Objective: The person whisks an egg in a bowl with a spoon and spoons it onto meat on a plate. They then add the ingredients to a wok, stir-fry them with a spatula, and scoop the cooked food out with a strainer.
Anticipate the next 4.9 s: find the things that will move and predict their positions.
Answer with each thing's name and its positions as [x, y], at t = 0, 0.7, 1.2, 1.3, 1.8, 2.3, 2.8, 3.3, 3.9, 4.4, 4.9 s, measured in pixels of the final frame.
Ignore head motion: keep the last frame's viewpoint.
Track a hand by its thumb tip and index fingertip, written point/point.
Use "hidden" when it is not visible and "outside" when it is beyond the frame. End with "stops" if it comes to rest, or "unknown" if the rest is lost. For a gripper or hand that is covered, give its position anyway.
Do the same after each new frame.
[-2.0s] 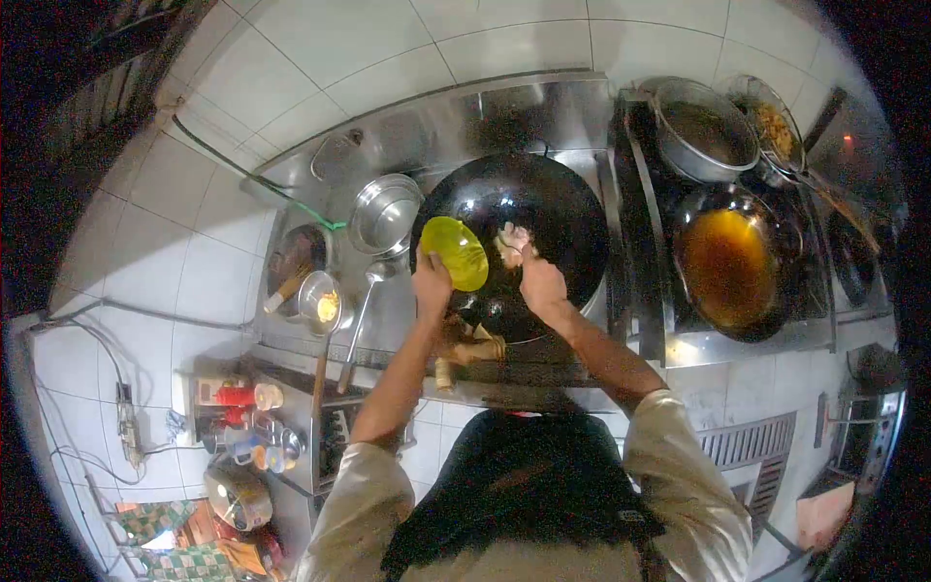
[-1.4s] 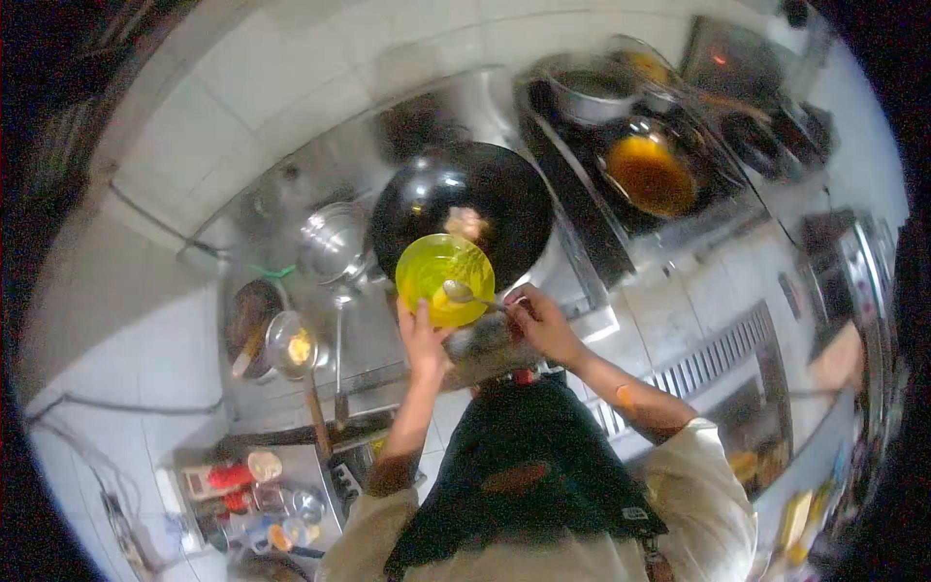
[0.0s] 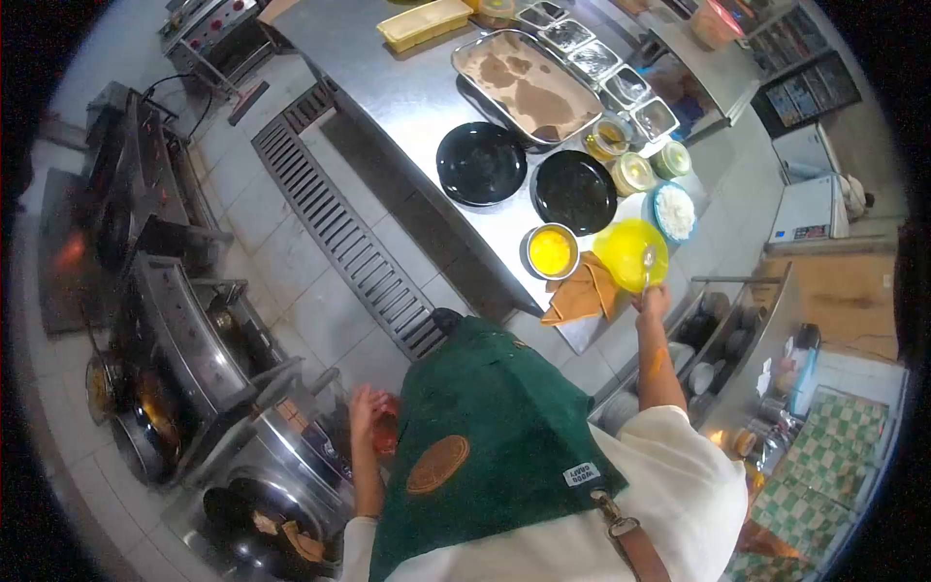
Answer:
long metal wok spatula: hidden hidden [360, 546] [360, 546] [360, 546] [360, 546] [360, 546] [358, 545] [340, 579] outside [238, 542]
left hand: [365, 383]/[370, 382] [427, 474]/[439, 476] [466, 504]/[464, 498] [477, 497]/[474, 490] [462, 471]/[463, 467] [456, 503]/[455, 499] [490, 470]/[488, 469] [495, 461]/[498, 460] [491, 472]/[493, 469] [459, 479]/[459, 481] [462, 472]/[465, 476]
right hand: [650, 277]/[650, 273] [451, 242]/[461, 232] [324, 415]/[309, 415] [324, 422]/[306, 420] [339, 419]/[331, 405] [333, 430]/[323, 412] [330, 402]/[321, 397] [384, 521]/[394, 522] outside/[360, 581] outside [223, 561]/[221, 555]

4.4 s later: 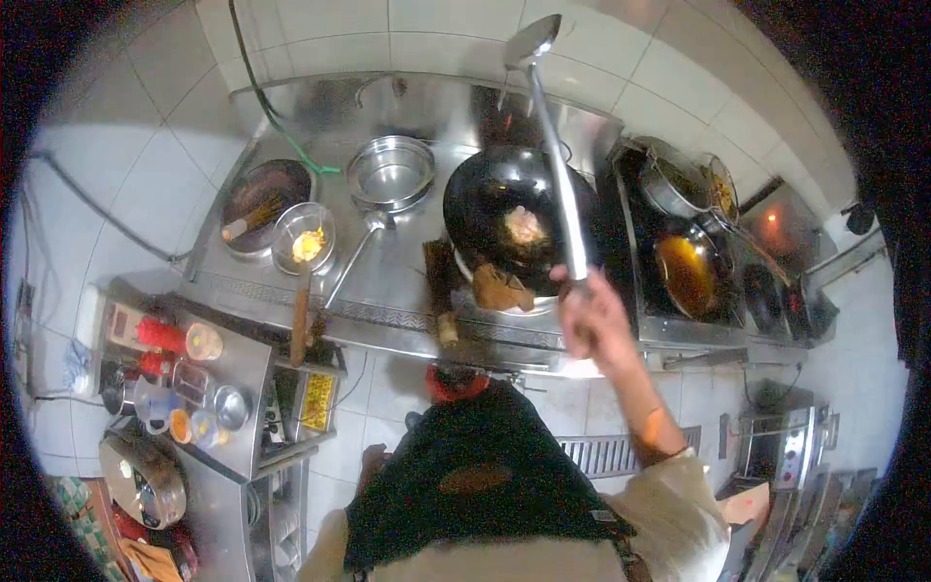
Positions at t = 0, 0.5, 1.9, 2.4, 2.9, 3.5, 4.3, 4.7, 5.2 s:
long metal wok spatula: [559, 175] [597, 265] [608, 262] [578, 232] [596, 256] [610, 258] [553, 234] [550, 218] [604, 238]
pale meat pieces: [524, 226] [524, 226] [520, 226] [504, 216] [506, 218] [506, 218] [512, 211] [510, 217] [523, 237]
left hand: [390, 448]/[385, 440] [392, 452]/[384, 445] [396, 460]/[387, 458] [398, 458]/[387, 455] [397, 463]/[389, 466] [394, 466]/[388, 466] [392, 457]/[391, 457] stops
right hand: [572, 295]/[561, 272] [637, 274]/[632, 262] [653, 260]/[645, 255] [637, 240]/[626, 222] [647, 253]/[638, 249] [652, 248]/[650, 246] [579, 242]/[571, 243] [575, 226]/[566, 235] [654, 267]/[646, 252]

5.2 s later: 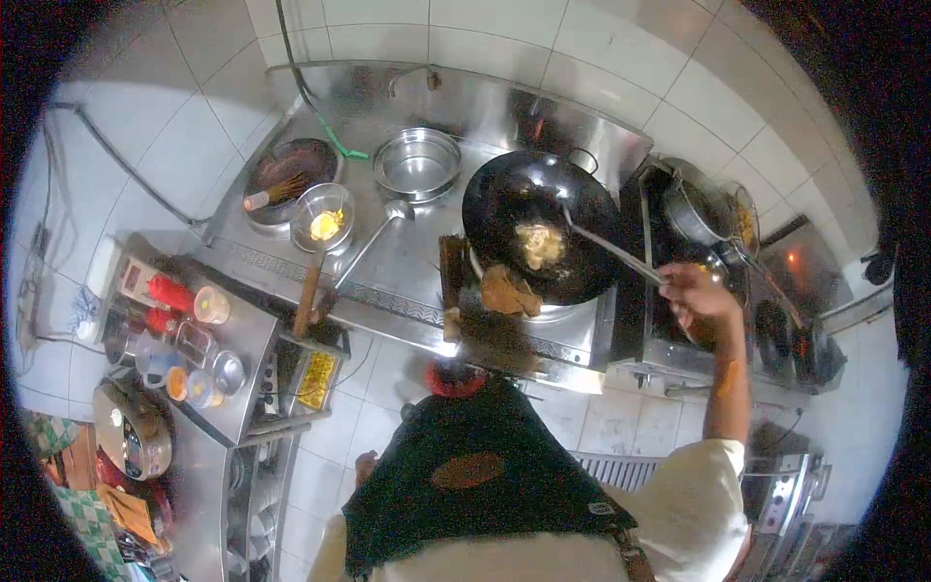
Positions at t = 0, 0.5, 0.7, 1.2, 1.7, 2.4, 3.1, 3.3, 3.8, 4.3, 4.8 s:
long metal wok spatula: [618, 253] [608, 273] [593, 244] [598, 267] [609, 263] [584, 245] [563, 258] [562, 241] [581, 262] [573, 273] [580, 291]
mesh strainer with wooden handle: [321, 218] [321, 218] [321, 218] [321, 218] [321, 218] [321, 218] [321, 218] [321, 218] [321, 218] [323, 219] [352, 163]
scrambled egg: [326, 224] [326, 224] [326, 224] [326, 224] [326, 224] [326, 224] [326, 224] [326, 224] [326, 224] [325, 226] [348, 173]
pale meat pieces: [538, 243] [539, 245] [536, 233] [529, 229] [525, 224] [522, 210] [543, 238] stops
left hand: [383, 448]/[378, 443] [385, 449]/[377, 444] [384, 452]/[378, 448] [384, 456]/[378, 453] [386, 455]/[377, 452] [383, 454]/[376, 452] [381, 452]/[375, 447] [379, 448]/[371, 440] [285, 354]/[305, 353] [308, 295]/[317, 303] [331, 298]/[336, 293]
right hand: [663, 288]/[658, 272] [654, 277]/[639, 266] [645, 258]/[629, 236] [644, 285]/[631, 276] [666, 266]/[653, 255] [630, 272]/[630, 265] [597, 276]/[591, 266] [594, 263]/[587, 265] [596, 289]/[597, 290] [603, 318]/[622, 303] [549, 384]/[560, 366]

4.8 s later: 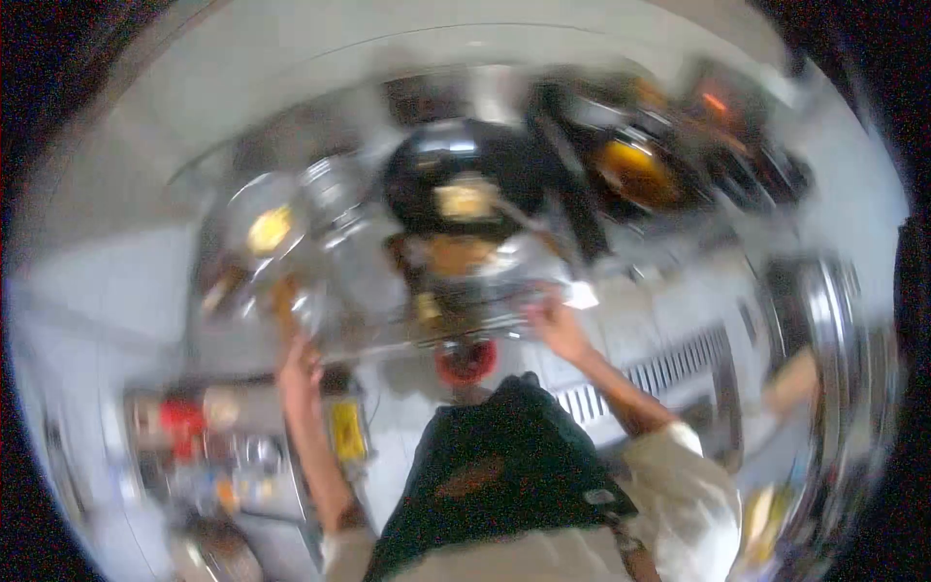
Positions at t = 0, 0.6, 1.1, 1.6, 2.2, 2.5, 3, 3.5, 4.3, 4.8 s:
long metal wok spatula: [524, 221] [524, 221] [524, 221] [524, 221] [524, 221] [524, 221] [524, 221] [512, 205] [536, 193] [535, 187]
mesh strainer with wooden handle: [268, 218] [711, 230] [786, 507] [737, 568] [819, 411] [726, 197] [425, 143] [365, 163] [345, 206] [337, 214]
scrambled egg: [269, 228] [706, 237] [781, 509] [731, 565] hidden hidden hidden hidden hidden hidden
pale meat pieces: [464, 199] [464, 199] [464, 199] [464, 199] [464, 199] [464, 199] [464, 199] [464, 199] [465, 195] [439, 197]
left hand: [300, 333]/[305, 328] [668, 359]/[665, 361] [707, 409]/[698, 416] [696, 401]/[687, 407] [669, 390]/[663, 394] [632, 395]/[640, 380] [433, 318]/[445, 336] [433, 279]/[432, 288] [393, 328]/[392, 331] [384, 336]/[385, 336]
right hand: [531, 312]/[533, 291] [686, 347]/[676, 328] [741, 521]/[737, 521] outside [763, 488]/[757, 479] [681, 360]/[673, 330] [534, 306]/[520, 319] [554, 202]/[543, 223] [571, 177]/[574, 178] [572, 172]/[558, 161]

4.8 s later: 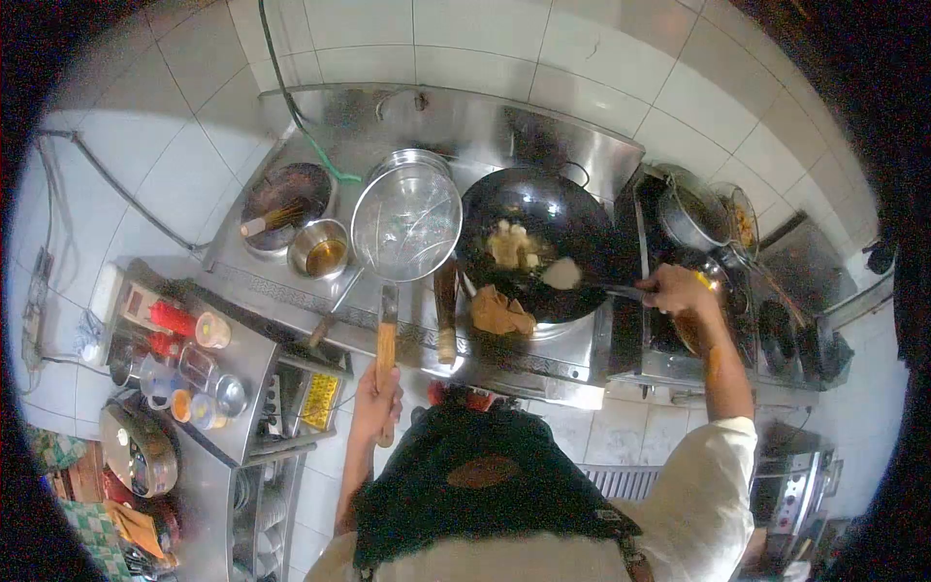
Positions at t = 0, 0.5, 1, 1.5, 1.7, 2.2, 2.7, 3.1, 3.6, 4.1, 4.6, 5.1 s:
long metal wok spatula: [604, 285] [570, 250] [586, 269] [577, 268] [577, 268] [576, 267] [617, 262] [589, 262] [602, 257] [614, 273] [595, 276] [592, 291]
mesh strainer with wooden handle: [407, 221] [415, 221] [421, 225] [428, 227] [428, 228] [432, 230] [434, 232] [444, 230] [432, 236] [432, 237] [427, 238] [417, 237]
pale meat pieces: [511, 244] [508, 229] [524, 243] [522, 248] [525, 251] [522, 252] [531, 253] [521, 254] [531, 255] [532, 255] [534, 256] [521, 240]
right hand: [645, 294]/[637, 276] [612, 292]/[609, 277] [618, 306]/[622, 295] [609, 302]/[615, 292] [611, 303]/[616, 293] [612, 303]/[618, 292] [648, 298]/[651, 289] [620, 296]/[626, 286] [634, 290]/[632, 280] [652, 294]/[652, 285] [642, 287]/[638, 279] [636, 292]/[629, 289]

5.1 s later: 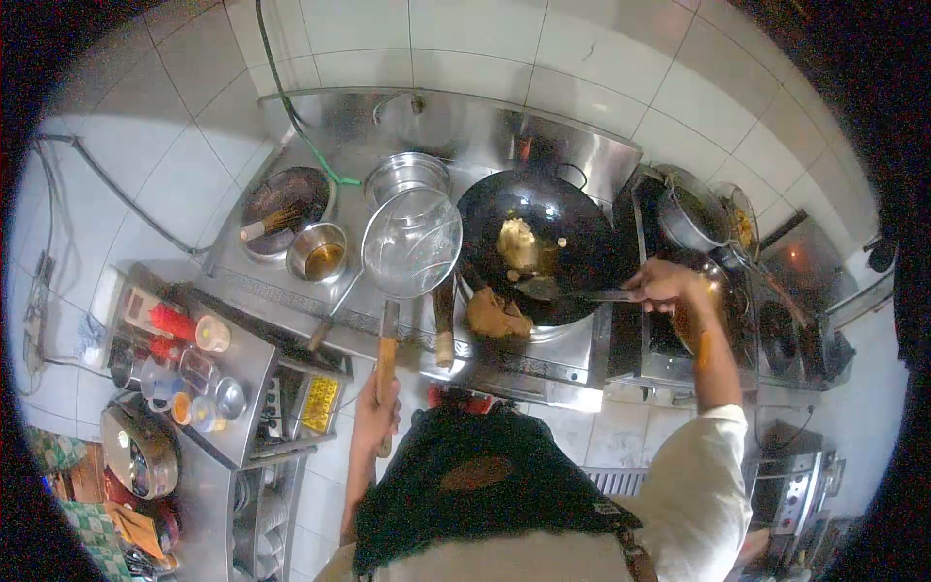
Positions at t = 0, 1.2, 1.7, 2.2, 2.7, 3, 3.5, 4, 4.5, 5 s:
long metal wok spatula: [589, 294] [603, 263] [566, 267] [573, 297] [538, 259] [564, 255] [585, 283] [615, 295] [597, 281] [581, 263]
mesh strainer with wooden handle: [412, 242] [396, 250] [407, 250] [409, 247] [419, 249] [432, 246] [449, 245] [438, 240] [422, 244] [419, 245]
pale meat pieces: [518, 243] [514, 245] [518, 227] [528, 235] [531, 232] [535, 238] [543, 266] [537, 266] [518, 249] [518, 236]
right hand: [633, 295]/[625, 292] [646, 264]/[640, 254] [600, 283]/[594, 279] [619, 291]/[613, 292] [565, 277]/[559, 285] [580, 271]/[566, 277] [618, 303]/[605, 314] [668, 293]/[657, 284] [647, 284]/[636, 273] [621, 286]/[613, 271]

